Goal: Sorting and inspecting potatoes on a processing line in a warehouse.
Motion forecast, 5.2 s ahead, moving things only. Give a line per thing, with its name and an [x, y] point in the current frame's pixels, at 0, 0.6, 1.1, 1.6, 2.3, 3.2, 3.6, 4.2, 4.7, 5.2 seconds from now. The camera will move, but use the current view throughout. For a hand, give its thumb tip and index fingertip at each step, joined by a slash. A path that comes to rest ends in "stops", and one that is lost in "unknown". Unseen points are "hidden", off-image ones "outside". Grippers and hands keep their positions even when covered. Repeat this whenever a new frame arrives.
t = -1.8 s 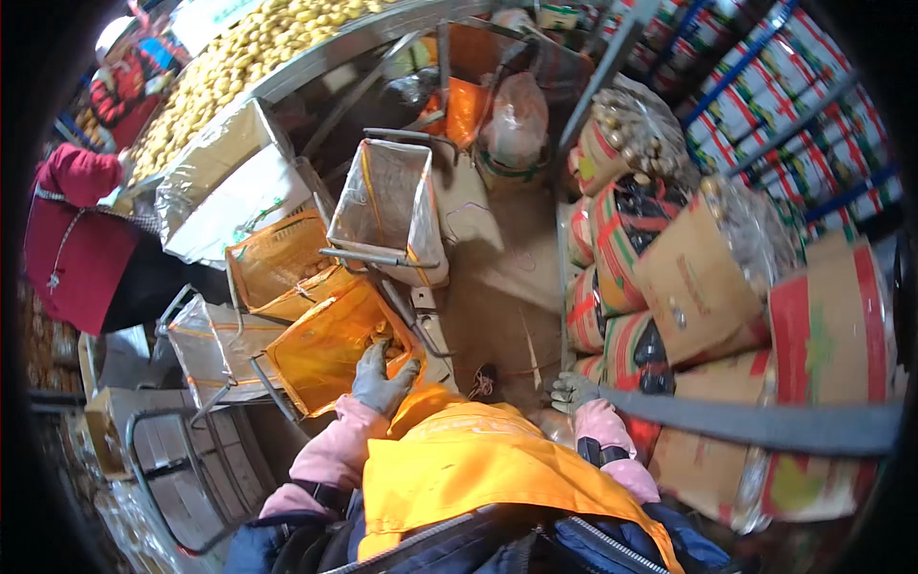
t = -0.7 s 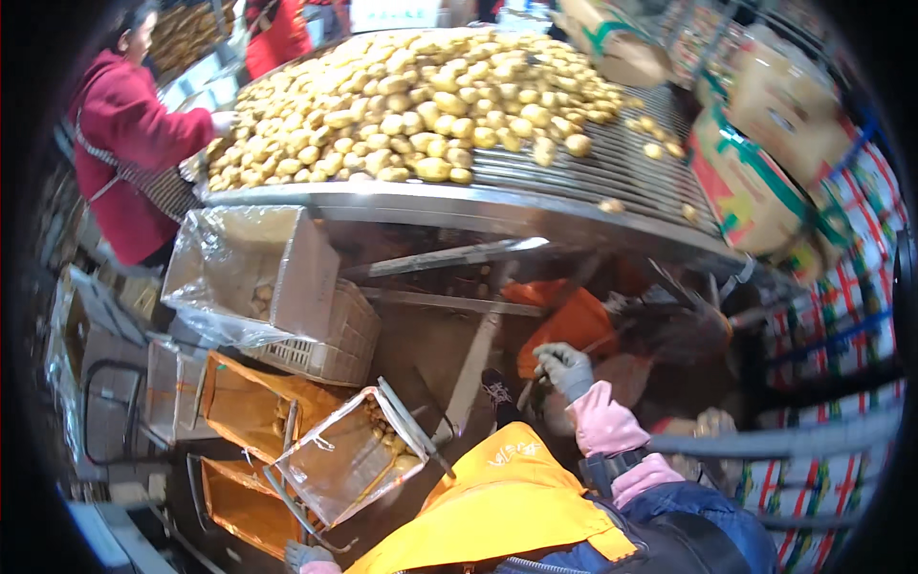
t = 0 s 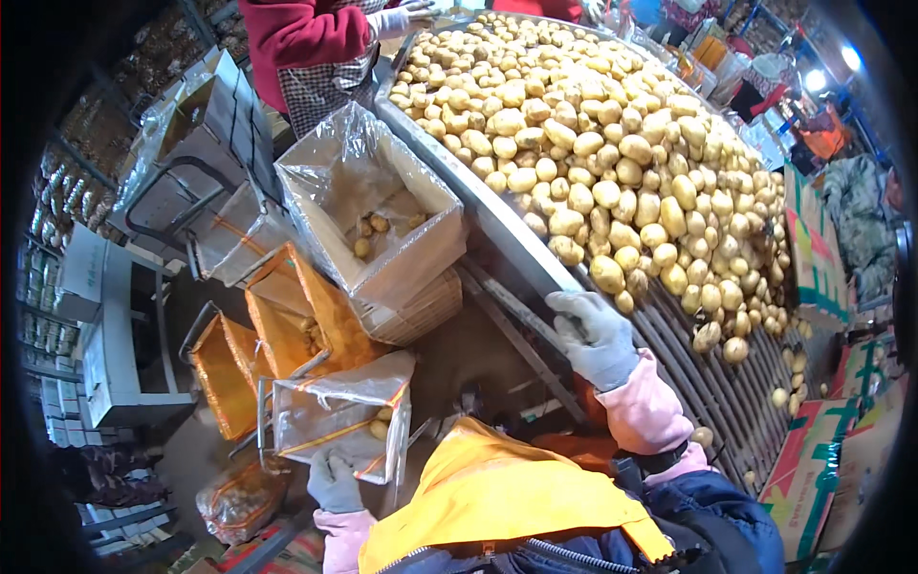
left hand: [333, 460]/[334, 452] [403, 285]/[398, 266] [460, 167]/[449, 130] [463, 128]/[469, 104] [534, 194]/[535, 161] [500, 186]/[496, 161] [453, 138]/[455, 127] [479, 179]/[468, 168] [473, 154]/[477, 135] [483, 154]/[483, 130]
right hand: [569, 326]/[564, 306] [586, 253]/[581, 220] [498, 181]/[491, 147] [476, 132]/[472, 118] [545, 132]/[548, 122] [530, 173]/[522, 148] [494, 212]/[494, 194] [550, 207]/[541, 185] [518, 167]/[502, 145] [538, 161]/[531, 146]

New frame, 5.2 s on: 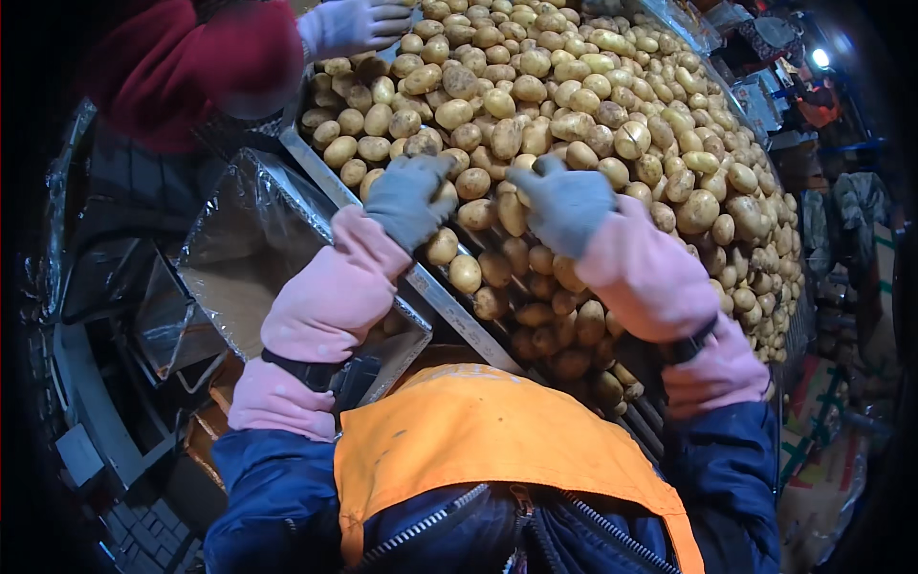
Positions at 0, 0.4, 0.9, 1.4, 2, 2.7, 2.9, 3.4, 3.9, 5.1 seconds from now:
handful of yellow potatoes: [516, 205] [532, 185] [483, 126] hidden hidden hidden hidden hidden hidden hidden
left hand: [452, 203]/[451, 160] [358, 245]/[360, 221] [336, 306]/[334, 282] [337, 299]/[331, 273] [410, 176]/[406, 149] [451, 218]/[456, 199] [457, 233]/[453, 219] [526, 254]/[531, 220] [391, 219]/[447, 211] [434, 262]/[434, 239]
right hand: [534, 217]/[523, 187] [527, 139]/[500, 161] [476, 161]/[482, 105] [437, 237]/[440, 190] [579, 397]/[569, 367] [486, 265]/[470, 237] [488, 292]/[472, 244] [560, 241]/[560, 210] [561, 241]/[554, 220] [506, 272]/[493, 240]

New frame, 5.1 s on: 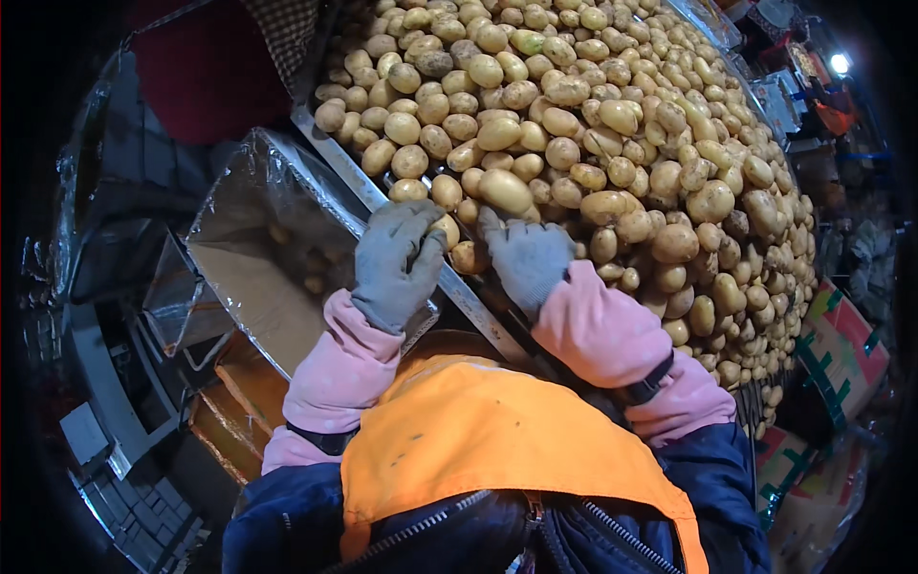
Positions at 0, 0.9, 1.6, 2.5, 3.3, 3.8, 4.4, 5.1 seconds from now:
small round potato: hidden hidden [384, 66] [329, 185] [338, 246] [359, 226] hidden hidden
oblong yellow potato: hidden hidden hidden hidden [371, 124] [395, 145] [160, 309] hidden
left hand: [436, 241]/[436, 218] [237, 398]/[232, 388] [377, 109]/[397, 74] [339, 174]/[355, 152] [305, 228]/[353, 203] [326, 209]/[369, 180] [167, 321]/[165, 301] [418, 149]/[431, 118]
right hand: [511, 254]/[497, 222] [516, 248]/[508, 205] [523, 206]/[506, 162] [486, 229]/[480, 208] [372, 126]/[374, 125] [415, 162]/[395, 108] [465, 196]/[449, 149] [449, 177]/[441, 142]

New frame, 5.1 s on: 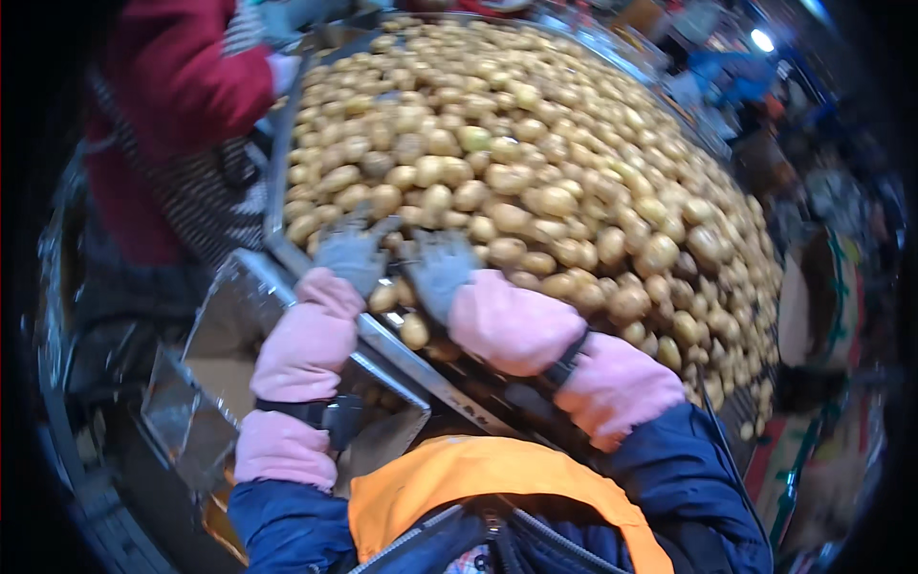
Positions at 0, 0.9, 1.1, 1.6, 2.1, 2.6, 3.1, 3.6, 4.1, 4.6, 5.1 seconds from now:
large pale potato: hidden hidden hidden hidden hidden [570, 236] [534, 346] [377, 449] [260, 549] hidden hidden
pale blemished potato: hidden hidden hidden hidden hidden hidden [622, 229] [363, 400] [239, 539] hidden hidden
small brown potato: hidden hidden hidden hidden hidden hidden hidden [570, 350] [513, 365] [586, 402] [650, 363]
left hand: [386, 257]/[393, 225] [591, 418]/[614, 330] [635, 432]/[677, 364] [653, 327]/[690, 283] [622, 220]/[624, 174] [586, 271]/[569, 210] [524, 301]/[555, 281] [320, 416]/[358, 381] [250, 563]/[241, 548] [309, 413]/[301, 371] [579, 292]/[580, 269]
right hand: [418, 280]/[406, 248] [586, 376]/[592, 351] [644, 397]/[652, 381] [671, 301]/[680, 268] [645, 230]/[654, 200] [688, 274]/[680, 274] [614, 272]/[619, 208] [578, 289]/[531, 297] [519, 314]/[476, 327] [576, 377]/[558, 374] [666, 335]/[643, 326]

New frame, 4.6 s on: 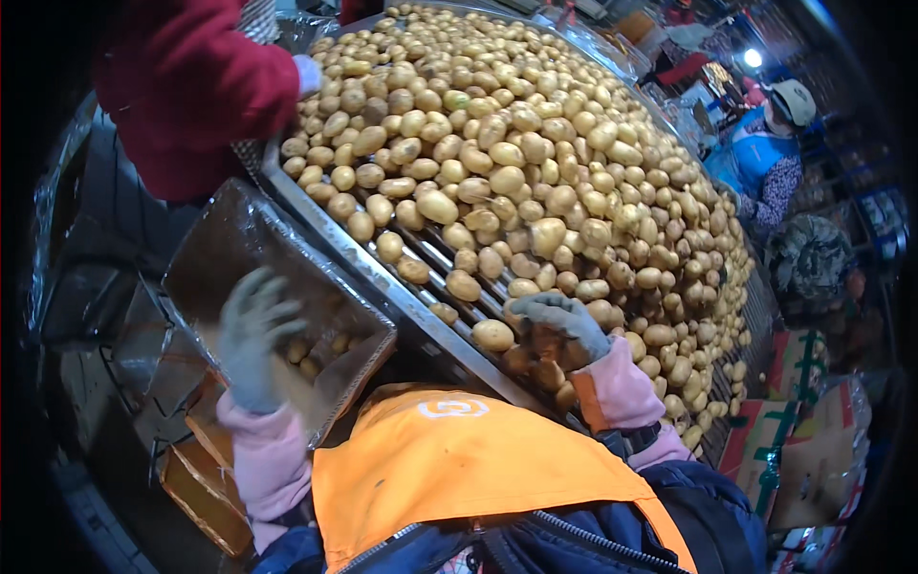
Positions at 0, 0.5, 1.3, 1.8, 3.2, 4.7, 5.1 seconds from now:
small brown potato: [546, 342] [612, 312] [313, 493] hidden hidden hidden hidden
greenish yellow potato: hidden hidden hidden hidden hidden [487, 142] [408, 289]
left hand: [268, 325]/[267, 284] [542, 244]/[544, 224] [260, 514]/[281, 476] [266, 502]/[235, 499] [395, 185]/[392, 151] [427, 228]/[432, 206] [382, 256]/[425, 236]
right hand: [536, 313]/[518, 313] [627, 284]/[604, 274] [526, 299]/[508, 268] [547, 315]/[545, 285] [430, 181]/[405, 151] [497, 140]/[479, 132] [484, 207]/[457, 193]

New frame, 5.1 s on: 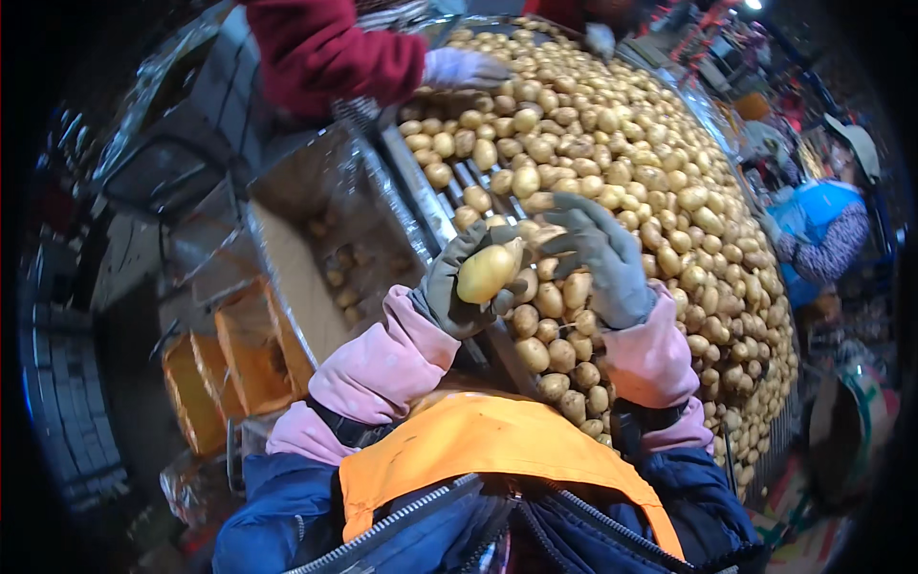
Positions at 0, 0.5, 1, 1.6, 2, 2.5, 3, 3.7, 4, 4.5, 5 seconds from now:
greenish yellow potato: [488, 271] [303, 399] [283, 475] [295, 504] [302, 480] [264, 405] hidden hidden hidden hidden hidden
smooth oval yellow potato: hidden [299, 364] [264, 456] [276, 478] [282, 482] [241, 413] [253, 367] [346, 281] [394, 260] [464, 233] hidden
left hand: [476, 234]/[518, 232] [272, 388]/[279, 360] [265, 467]/[255, 454] [267, 496]/[268, 475] [276, 488]/[277, 482] [239, 411]/[240, 413] [233, 394]/[237, 361] [362, 306]/[330, 249] [441, 263]/[442, 228] [473, 206]/[494, 190] [488, 178]/[498, 156]
right hand: [577, 223]/[557, 205] [512, 311]/[496, 290] [505, 308]/[494, 282] [515, 299]/[503, 272] [515, 299]/[501, 270] [519, 300]/[505, 272] [513, 316]/[498, 288] [511, 327]/[499, 308] [558, 309]/[560, 281] [548, 235]/[543, 204] [526, 261]/[522, 238]

